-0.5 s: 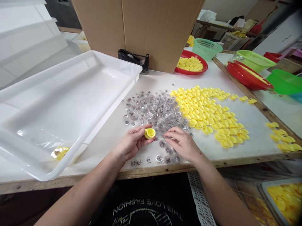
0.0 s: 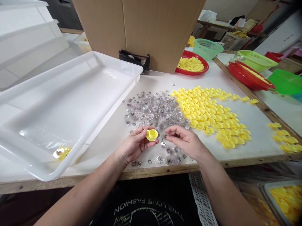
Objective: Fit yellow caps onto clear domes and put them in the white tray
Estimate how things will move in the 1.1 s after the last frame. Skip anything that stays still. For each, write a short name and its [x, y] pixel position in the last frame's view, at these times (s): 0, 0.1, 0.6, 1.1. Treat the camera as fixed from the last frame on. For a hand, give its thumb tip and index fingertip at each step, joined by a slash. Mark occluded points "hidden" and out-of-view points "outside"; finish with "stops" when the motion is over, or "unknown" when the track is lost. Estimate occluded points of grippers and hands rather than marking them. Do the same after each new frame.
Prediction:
clear dome 1: [165, 135] [163, 134] [154, 135] [154, 136]
left hand: [148, 130]/[153, 129] [149, 130]/[154, 129] [151, 132]/[152, 130] [152, 136]/[152, 131]
right hand: [168, 138]/[166, 133] [166, 138]/[163, 131] [155, 140]/[151, 130] [155, 138]/[153, 132]

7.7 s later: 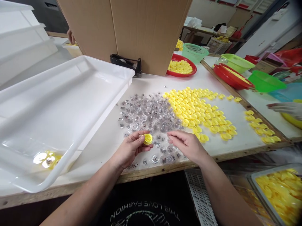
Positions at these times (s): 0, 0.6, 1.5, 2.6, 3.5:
clear dome 2: [167, 136] [149, 136] [150, 141] stops
left hand: [146, 137]/[149, 133] [147, 137]/[148, 134] [149, 144]/[150, 134] [150, 145]/[151, 133] [150, 146]/[151, 137]
right hand: [171, 138]/[167, 136] [151, 134]/[149, 132] [153, 144]/[147, 138] [151, 143]/[147, 140] [153, 143]/[151, 135]

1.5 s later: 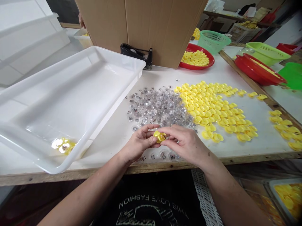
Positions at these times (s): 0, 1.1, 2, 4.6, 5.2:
yellow cap 3: [207, 134] [207, 134] [207, 134] [217, 135] [221, 121]
left hand: [160, 139]/[160, 129] [161, 140]/[161, 128] [160, 141]/[161, 132] [209, 136]/[213, 132] [214, 126]/[216, 120]
right hand: [163, 140]/[157, 133] [161, 138]/[157, 135] [163, 139]/[161, 131] [178, 140]/[174, 134] [177, 142]/[176, 134]

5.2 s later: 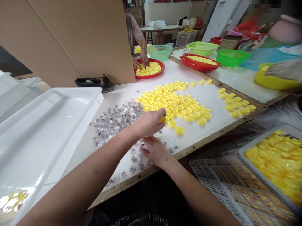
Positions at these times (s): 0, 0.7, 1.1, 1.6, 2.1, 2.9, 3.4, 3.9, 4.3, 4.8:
yellow cap 3: [162, 119] [114, 157] [114, 157] [117, 156] [113, 153] [103, 159] outside outside stops
clear dome 3: hidden [117, 155] [117, 155] [120, 155] [115, 154] [104, 162] outside outside stops
left hand: [162, 124]/[163, 119] [124, 160]/[124, 153] [122, 161]/[125, 155] [123, 163]/[127, 152] [121, 154]/[122, 148] [108, 161]/[109, 154] outside/[2, 190] unknown
right hand: [142, 149]/[139, 142] [122, 159]/[119, 149] [122, 160]/[117, 151] [125, 156]/[120, 153] [120, 155]/[116, 151] [126, 158]/[127, 145] unknown

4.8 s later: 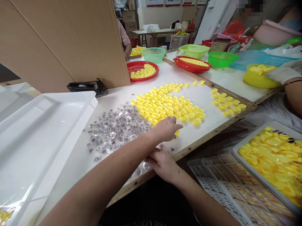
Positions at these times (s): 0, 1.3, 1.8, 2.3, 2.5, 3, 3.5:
yellow cap 4: [176, 132] [112, 160] [115, 161] [113, 157] [113, 158] [110, 160] [111, 159]
clear dome 4: hidden [108, 162] [114, 160] [114, 156] [114, 157] [110, 162] [109, 161]
left hand: [174, 136]/[180, 129] [120, 164]/[119, 158] [121, 165]/[122, 156] [117, 163]/[118, 151] [117, 163]/[117, 149] [115, 160]/[112, 152] [115, 162]/[116, 155]
right hand: [146, 159]/[144, 161] [119, 160]/[109, 158] [118, 161]/[108, 158] [118, 158]/[111, 154] [117, 158]/[110, 156] [116, 162]/[111, 156] [115, 161]/[119, 156]

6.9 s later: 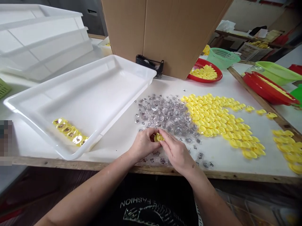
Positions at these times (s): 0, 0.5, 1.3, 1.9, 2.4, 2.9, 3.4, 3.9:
yellow cap 5: [159, 137] [164, 139] [162, 137] [158, 136] [165, 138] [79, 98] [55, 117] [63, 119]
clear dome 5: [160, 136] [164, 139] [164, 137] [159, 138] [165, 140] [80, 100] [55, 118] [63, 119]
left hand: [161, 143]/[161, 135] [163, 139]/[165, 135] [164, 138]/[164, 134] [165, 140]/[162, 134] [165, 141]/[163, 136] [84, 104]/[85, 99] [53, 117]/[60, 116] [122, 100]/[121, 94]
right hand: [162, 142]/[158, 129] [166, 143]/[165, 135] [164, 142]/[164, 135] [165, 139]/[162, 138] [165, 143]/[164, 139] unknown

